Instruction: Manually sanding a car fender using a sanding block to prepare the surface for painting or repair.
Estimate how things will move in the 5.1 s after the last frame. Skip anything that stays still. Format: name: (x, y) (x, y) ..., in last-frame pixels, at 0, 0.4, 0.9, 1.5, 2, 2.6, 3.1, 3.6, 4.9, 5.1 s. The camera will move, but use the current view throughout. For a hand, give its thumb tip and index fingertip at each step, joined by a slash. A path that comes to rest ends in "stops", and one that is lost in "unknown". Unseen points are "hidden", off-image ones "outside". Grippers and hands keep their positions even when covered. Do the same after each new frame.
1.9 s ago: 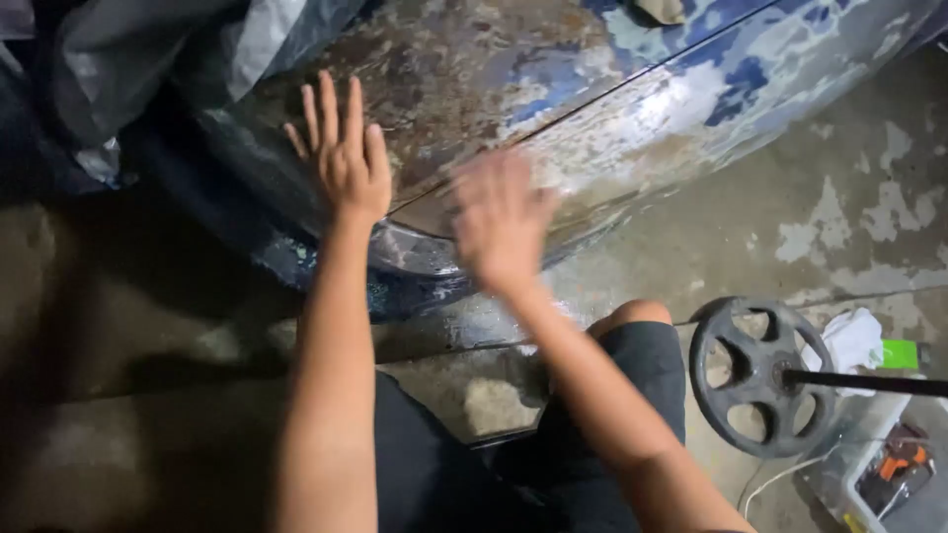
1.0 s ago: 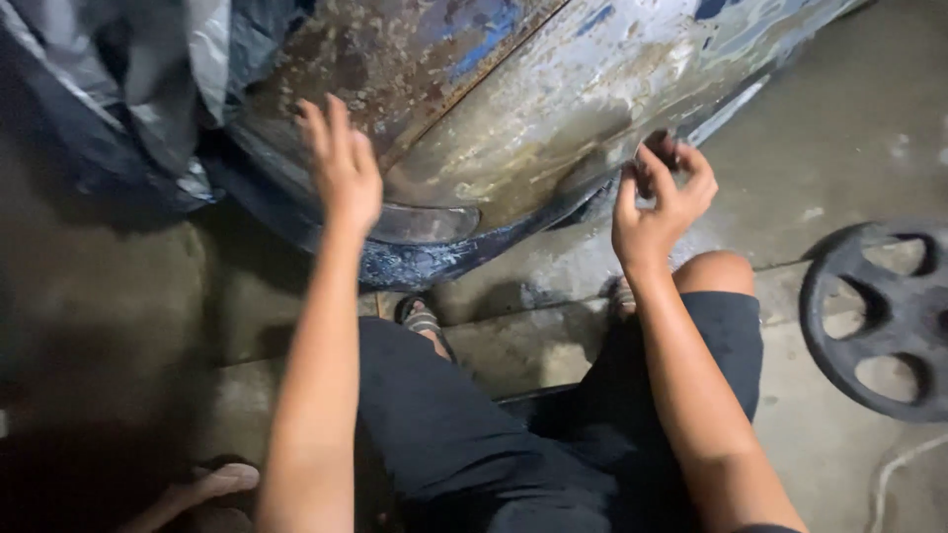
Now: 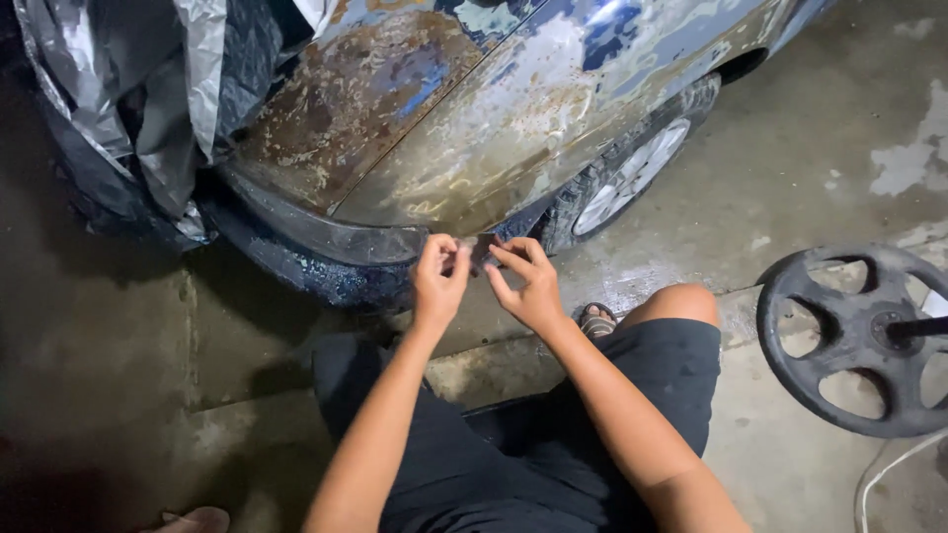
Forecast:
folded red and grey sandpaper: (474, 252) (452, 202) (453, 194) (440, 180) (472, 186) (438, 195) (524, 132) (514, 139) (421, 220) (438, 192)
left hand: (465, 250)/(455, 253) (445, 203)/(452, 191) (426, 244)/(442, 207) (462, 202)/(461, 165) (493, 212)/(506, 177) (469, 218)/(474, 181) (544, 169)/(557, 124) (535, 170)/(551, 131) (451, 235)/(455, 205) (472, 216)/(476, 184)
right hand: (488, 268)/(490, 248) (469, 224)/(468, 214) (477, 212)/(478, 201) (470, 239)/(466, 225) (659, 169)/(651, 170) (652, 213)/(651, 210) (602, 177)/(604, 174) (594, 167)/(591, 166) (623, 122)/(608, 138) (623, 129)/(607, 144)

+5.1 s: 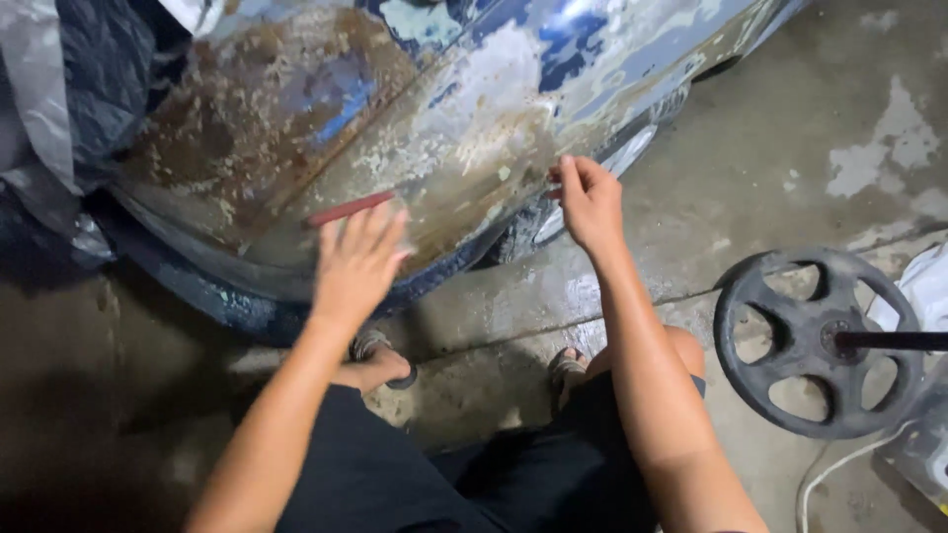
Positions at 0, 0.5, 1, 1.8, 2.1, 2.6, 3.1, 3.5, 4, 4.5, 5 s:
folded red and grey sandpaper: (360, 227) (396, 221) (470, 116) (443, 152) (369, 228) (433, 160) (440, 154) (388, 194) (397, 180) (439, 115) (433, 101)
left hand: (403, 251)/(404, 216) (428, 246)/(436, 206) (507, 162)/(516, 103) (477, 193)/(487, 142) (403, 247)/(410, 208) (454, 190)/(476, 152) (467, 180)/(486, 147) (412, 217)/(432, 186) (428, 200)/(441, 171) (480, 142)/(478, 94) (480, 124)/(475, 82)
right hand: (568, 157)/(551, 171) (561, 162)/(547, 179) (589, 159)/(566, 172) (571, 161)/(553, 176) (570, 159)/(550, 175) (574, 150)/(552, 166) stops

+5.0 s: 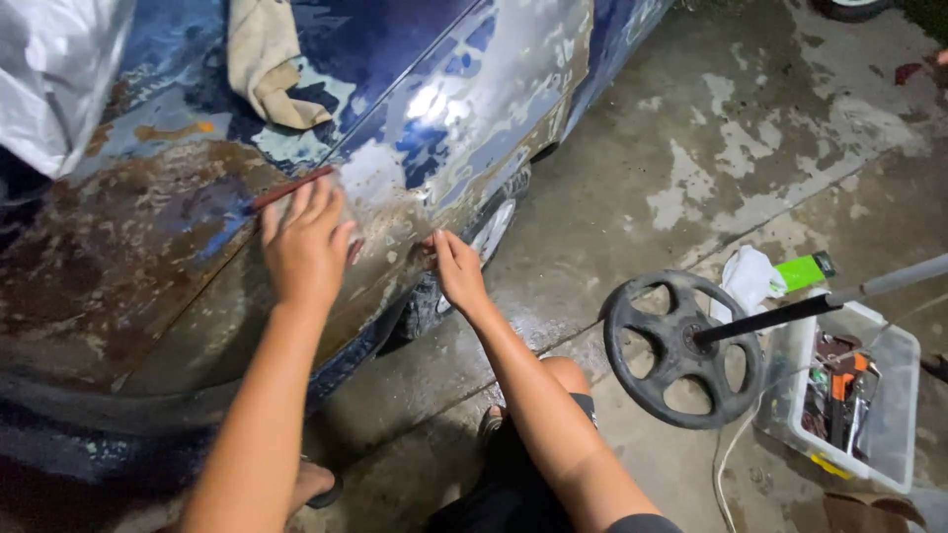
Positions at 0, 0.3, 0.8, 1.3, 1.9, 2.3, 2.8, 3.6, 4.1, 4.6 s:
folded red and grey sandpaper: (304, 213) (262, 268) (307, 247) (327, 226) (339, 217) (290, 259) (284, 283) (233, 333) (309, 247) (314, 289)
left hand: (351, 225)/(340, 192) (308, 283)/(297, 251) (347, 265)/(342, 235) (363, 246)/(361, 212) (375, 225)/(370, 197) (335, 271)/(331, 245) (328, 293)/(319, 266) (281, 332)/(268, 311) (353, 252)/(345, 227) (344, 309)/(346, 269)
right hand: (437, 231)/(422, 245) (432, 238)/(416, 251) (435, 242)/(417, 260) (438, 243)/(420, 263) (436, 242)/(415, 257) (439, 243)/(416, 260) (454, 242)/(433, 257) stops

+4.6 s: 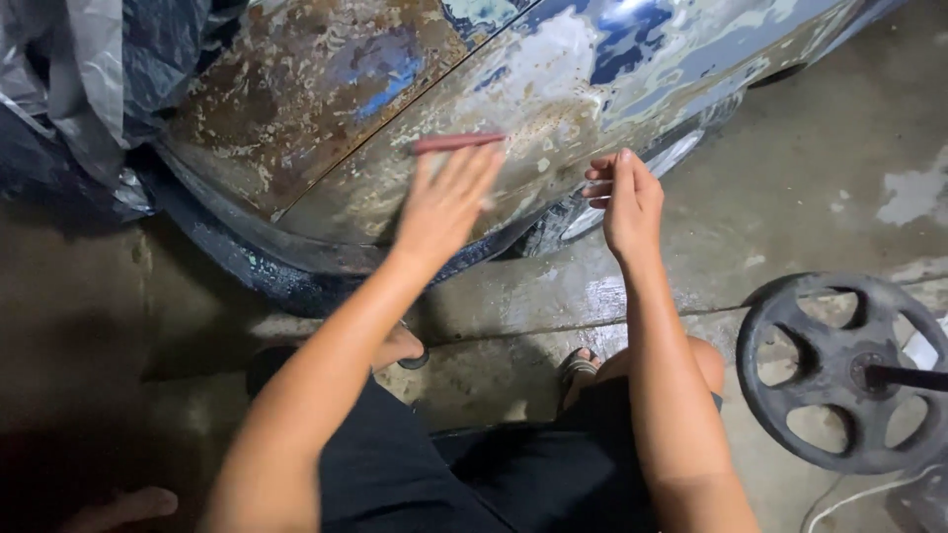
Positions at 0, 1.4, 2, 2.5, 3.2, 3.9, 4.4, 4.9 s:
folded red and grey sandpaper: (459, 166) (366, 179) (548, 70) (521, 159) (545, 149) (454, 176) (479, 169) (529, 123)
left hand: (481, 198)/(498, 155) (412, 208)/(405, 159) (579, 112)/(605, 58) (533, 194)/(561, 157) (558, 182)/(590, 144) (482, 207)/(501, 171) (504, 198)/(525, 158) (543, 169)/(574, 126)
right hand: (627, 153)/(594, 166) (610, 176)/(582, 188) (675, 158)/(609, 166) (686, 157)/(610, 163) (706, 158)/(619, 155) (714, 169)/(624, 159) (714, 171)/(627, 164) (687, 165)/(615, 168)

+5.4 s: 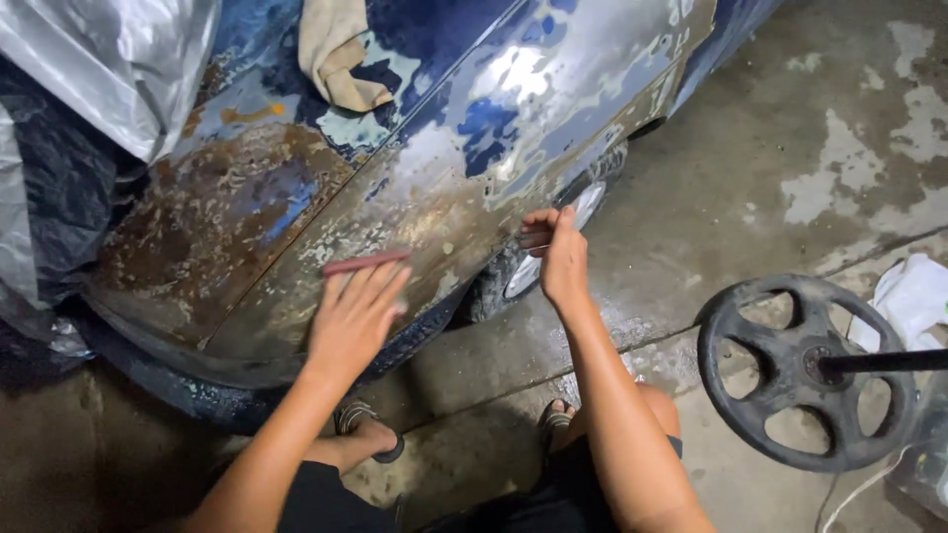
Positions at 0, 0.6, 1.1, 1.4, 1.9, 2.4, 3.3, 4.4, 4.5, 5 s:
folded red and grey sandpaper: (369, 284) (488, 156) (437, 216) (466, 179) (413, 220) (349, 282) (374, 276) (482, 191) (515, 169) (412, 270)
left hand: (398, 305)/(408, 268) (506, 201)/(514, 150) (451, 253)/(471, 212) (484, 220)/(499, 176) (449, 251)/(455, 209) (389, 299)/(391, 262) (399, 295)/(415, 264) (501, 224)/(518, 189) (525, 205)/(544, 168) (415, 301)/(428, 263)
right hand: (575, 209)/(525, 225) (603, 204)/(548, 213) (625, 199)/(561, 209) (630, 203)/(570, 215) (611, 203)/(555, 218) (611, 206)/(552, 220) (609, 203)/(560, 208) (580, 203)/(549, 207) (580, 203)/(547, 208) (416, 309)/(431, 257)

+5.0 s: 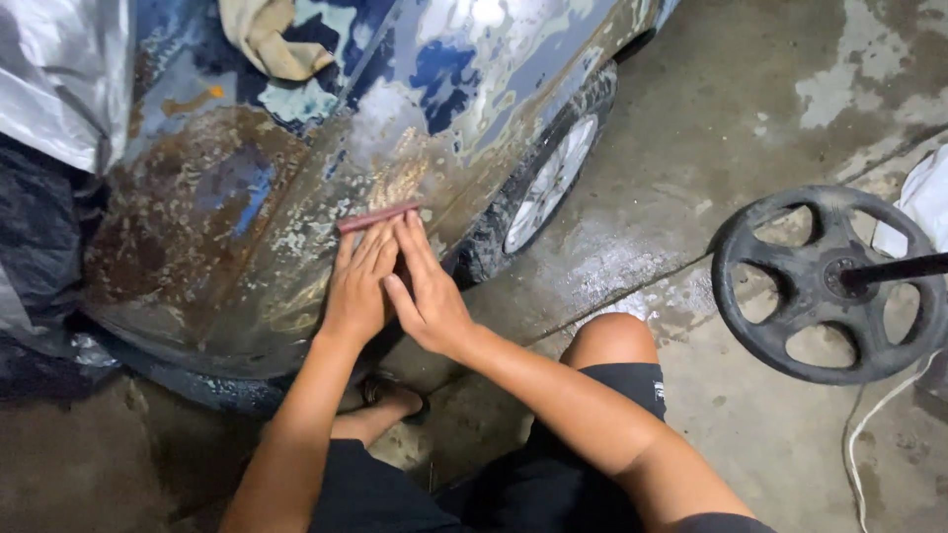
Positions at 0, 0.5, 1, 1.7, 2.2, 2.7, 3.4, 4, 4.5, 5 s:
folded red and grey sandpaper: (384, 237) (503, 135) (446, 193) (439, 221) (504, 140) (451, 197) (421, 227) (491, 138) (419, 214) (504, 134)
left hand: (395, 269)/(402, 227) (307, 276)/(291, 263) (323, 222)/(294, 198) (340, 194)/(298, 162) (348, 202)/(300, 154) (347, 201)/(298, 154) (349, 199)/(300, 149) (355, 202)/(308, 151) (354, 199)/(302, 147) (376, 185)/(325, 130)
right hand: (390, 276)/(397, 220) (469, 139)/(519, 116) (407, 218)/(460, 177) (401, 254)/(453, 206) (472, 154)/(521, 125) (424, 229)/(459, 175) (402, 245)/(441, 188) (452, 157)/(507, 122) (380, 263)/(432, 200) (450, 154)/(522, 116)

